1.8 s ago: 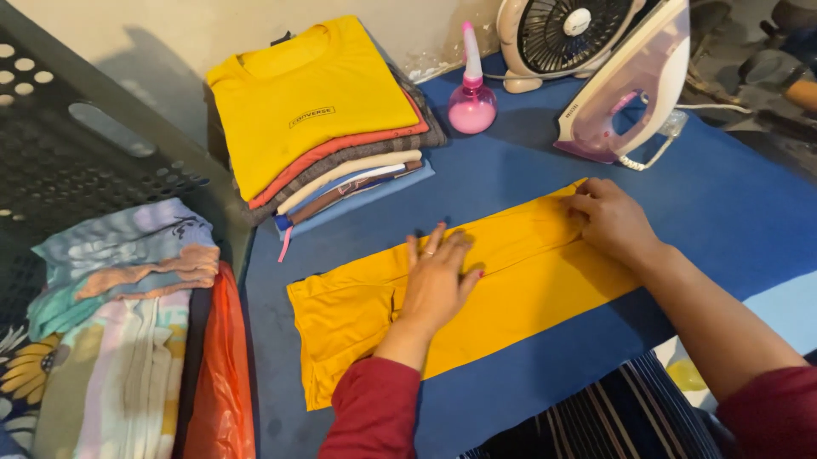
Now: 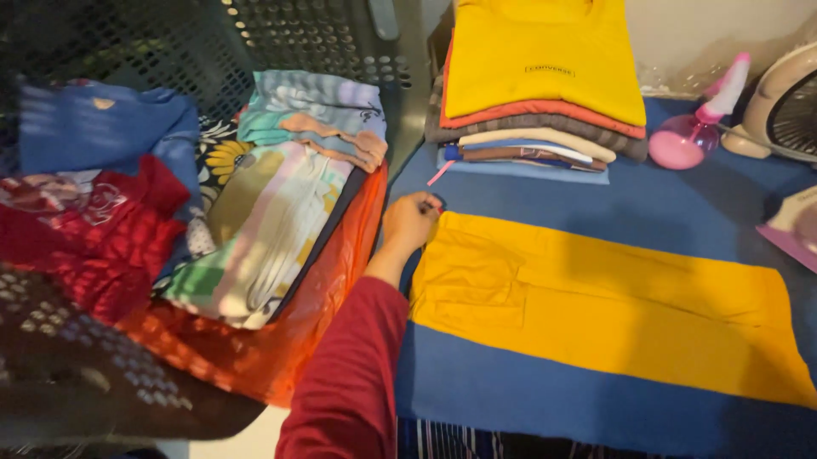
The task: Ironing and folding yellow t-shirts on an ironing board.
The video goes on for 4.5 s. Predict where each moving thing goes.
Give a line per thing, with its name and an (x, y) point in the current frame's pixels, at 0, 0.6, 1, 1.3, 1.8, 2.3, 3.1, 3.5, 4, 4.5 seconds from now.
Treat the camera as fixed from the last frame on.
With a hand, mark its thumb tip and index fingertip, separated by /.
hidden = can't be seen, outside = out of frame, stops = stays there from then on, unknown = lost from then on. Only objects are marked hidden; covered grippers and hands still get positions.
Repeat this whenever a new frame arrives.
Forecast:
yellow t-shirt with bicycle print: (606, 303) (583, 312) (583, 312) (583, 312) (583, 312) (583, 312) (583, 312) (583, 312) (583, 312) (595, 327)
white and purple iron: hidden (620, 260) (540, 253) (519, 239) (537, 263) (505, 264) (532, 261) (551, 255) (642, 281) (655, 274)
left hand: (437, 211)/(438, 203) (435, 217)/(448, 204) (432, 214)/(442, 200) (412, 215)/(423, 194) (431, 219)/(438, 208) (419, 219)/(421, 205) (412, 208)/(426, 196) (465, 236)/(465, 215) (460, 271)/(462, 235) (413, 298)/(427, 287)

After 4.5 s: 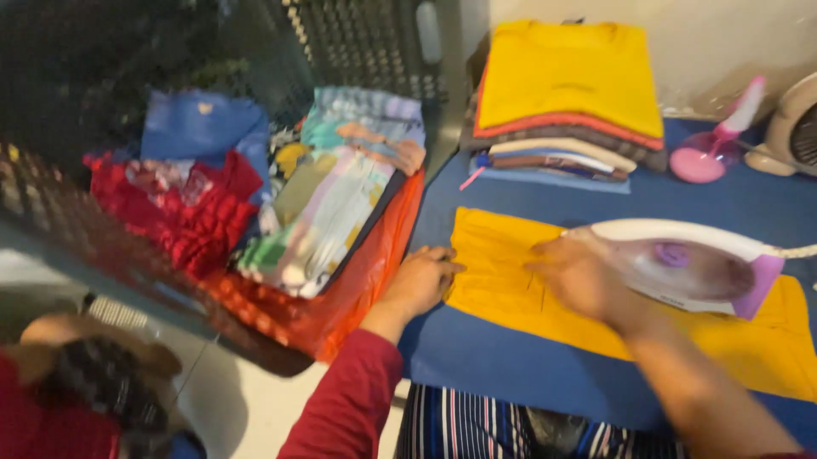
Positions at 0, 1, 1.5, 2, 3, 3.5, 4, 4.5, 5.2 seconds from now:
white and purple iron: (674, 264) (674, 264) (674, 264) (674, 264) (542, 245) (530, 251) (522, 269) (567, 264) (646, 289)
left hand: (449, 278)/(462, 269) (477, 214)/(476, 190) (492, 231)/(495, 216) (465, 221)/(463, 192) (436, 212)/(441, 208) (430, 203)/(434, 197) (427, 199)/(431, 192) (445, 201)/(453, 195) (518, 272)/(523, 230)
right hand: (544, 278)/(534, 271) (539, 230)/(538, 218) (520, 251)/(510, 227) (536, 235)/(532, 209) (535, 237)/(552, 219) (526, 245)/(532, 221) (524, 260)/(532, 241) (569, 257)/(588, 245) (648, 274)/(669, 267)

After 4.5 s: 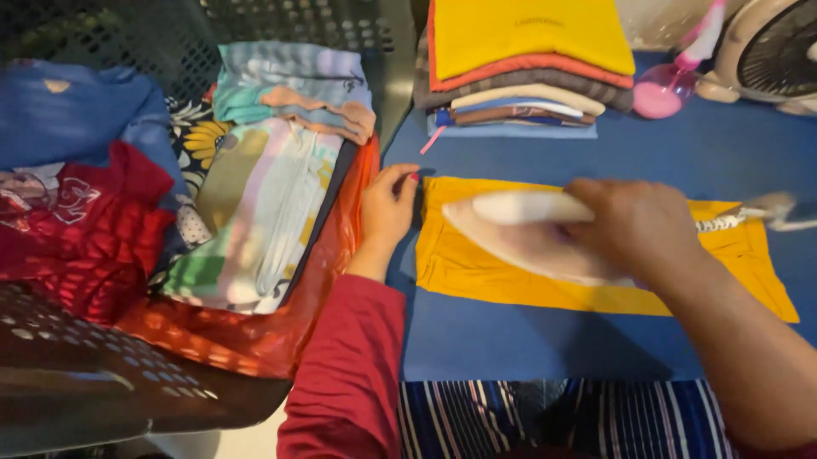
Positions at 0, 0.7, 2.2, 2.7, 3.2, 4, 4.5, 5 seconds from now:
yellow t-shirt with bicycle print: (600, 252) (600, 252) (600, 252) (600, 252) (600, 252) (686, 279) (599, 269) (595, 272)
white and purple iron: (555, 236) (632, 249) (689, 207) (786, 184) (816, 183) stops
left hand: (409, 179)/(417, 170) (500, 248)/(500, 201) (597, 255)/(581, 215) (597, 257)/(584, 215) (609, 253)/(597, 222) (665, 196)/(697, 198) (516, 204)/(547, 203) (602, 255)/(600, 220)
right hand: (558, 229)/(575, 212) (635, 234)/(652, 222) (694, 195)/(695, 173) (813, 167)/outside (721, 241)/(752, 249) (755, 201)/(748, 172) (610, 280)/(621, 243) (624, 245)/(629, 213)

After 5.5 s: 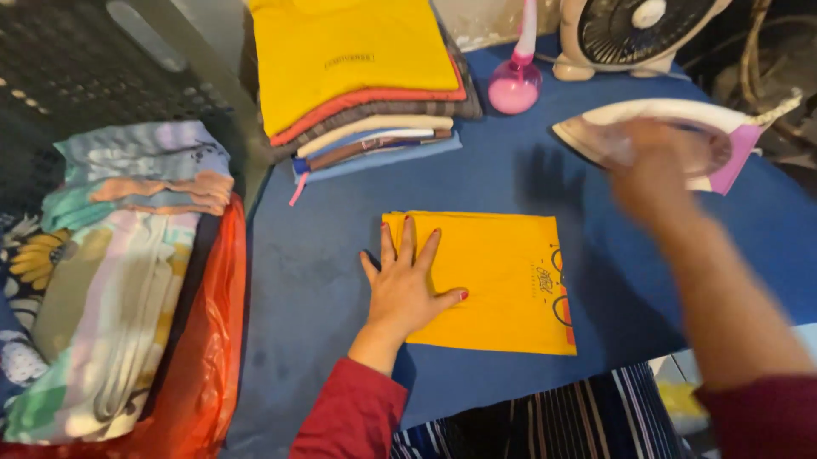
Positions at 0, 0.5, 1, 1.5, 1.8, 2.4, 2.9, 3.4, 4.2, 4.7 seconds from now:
white and purple iron: (664, 143) (642, 170) (486, 261) (488, 273) (492, 276) (491, 323) (503, 310) (444, 281) (458, 221) (531, 253)
left hand: (466, 293)/(437, 231) (489, 327)/(494, 277) (510, 412)/(519, 341) (393, 332)/(381, 322) (382, 329)/(373, 320) (369, 337)/(362, 323) (366, 336)/(362, 323) (368, 337)/(362, 325) (467, 345)/(440, 296) (497, 386)/(491, 335)
right hand: (605, 160)/(629, 122) (660, 159)/(681, 138) (515, 239)/(503, 216) (515, 258)/(493, 226) (516, 265)/(496, 233) (513, 310)/(500, 276) (520, 300)/(520, 269) (467, 261)/(455, 238) (477, 196)/(475, 186) (564, 236)/(558, 218)

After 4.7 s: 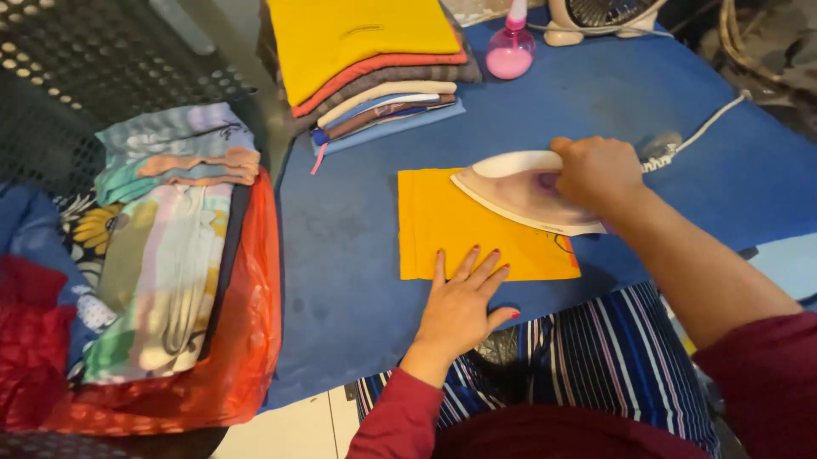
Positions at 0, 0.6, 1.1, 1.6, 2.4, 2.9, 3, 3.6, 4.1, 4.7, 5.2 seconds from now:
yellow t-shirt with bicycle print: (483, 224) (483, 224) (483, 224) (483, 224) (483, 224) (483, 224) (483, 224) (483, 224) (483, 224) (483, 224) (471, 130)
white and purple iron: (539, 191) (572, 172) (530, 231) (587, 248) (586, 178) (550, 254) (568, 252) (636, 199) (573, 166) (617, 145) (617, 145)
left hand: (517, 310)/(508, 269) (578, 347)/(567, 281) (460, 241)/(463, 217) (413, 237)/(414, 210) (469, 231)/(435, 198) (425, 223)/(420, 201) (435, 229)/(425, 207) (500, 222)/(479, 186) (524, 244)/(491, 200) (434, 201)/(426, 175) (393, 156)/(387, 136)
right hand: (567, 174)/(560, 159) (598, 158)/(602, 145) (544, 210)/(544, 199) (604, 232)/(606, 220) (612, 154)/(614, 146) (555, 243)/(552, 214) (587, 239)/(573, 212) (655, 187)/(668, 181) (598, 145)/(602, 139) (539, 170)/(514, 147) (570, 102)/(573, 95)

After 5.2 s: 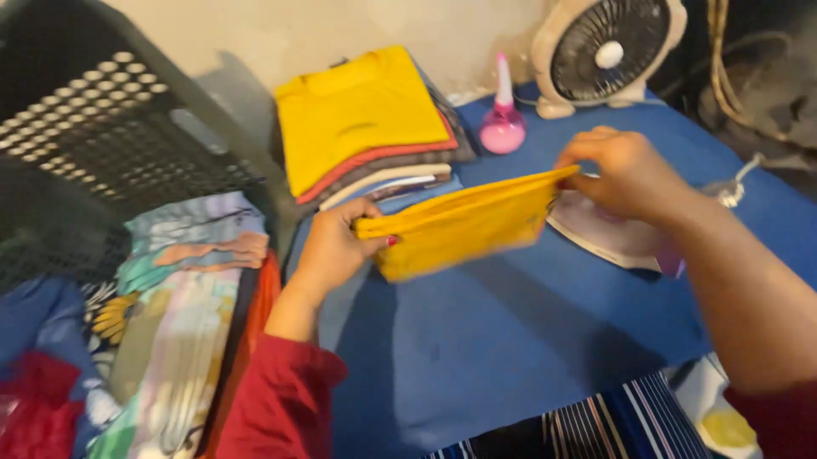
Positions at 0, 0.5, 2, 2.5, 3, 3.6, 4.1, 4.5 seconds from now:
yellow t-shirt with bicycle print: (462, 223) (473, 305) (468, 299) stops
white and purple iron: (619, 229) (619, 229) (499, 318) (482, 302) (489, 308) (526, 327) (528, 316) (541, 325)
left hand: (391, 246)/(384, 228) (415, 382)/(413, 365) (413, 357)/(407, 354) (409, 353)/(398, 337) (412, 341)/(406, 346) (403, 336)/(393, 328) (400, 333)/(384, 326) (403, 363)/(401, 356)
right hand: (562, 188)/(563, 182) (614, 309)/(577, 299) (515, 306)/(505, 284) (495, 284)/(481, 264) (508, 287)/(500, 276) (543, 312)/(522, 286) (543, 306)/(531, 280) (550, 311)/(540, 282)

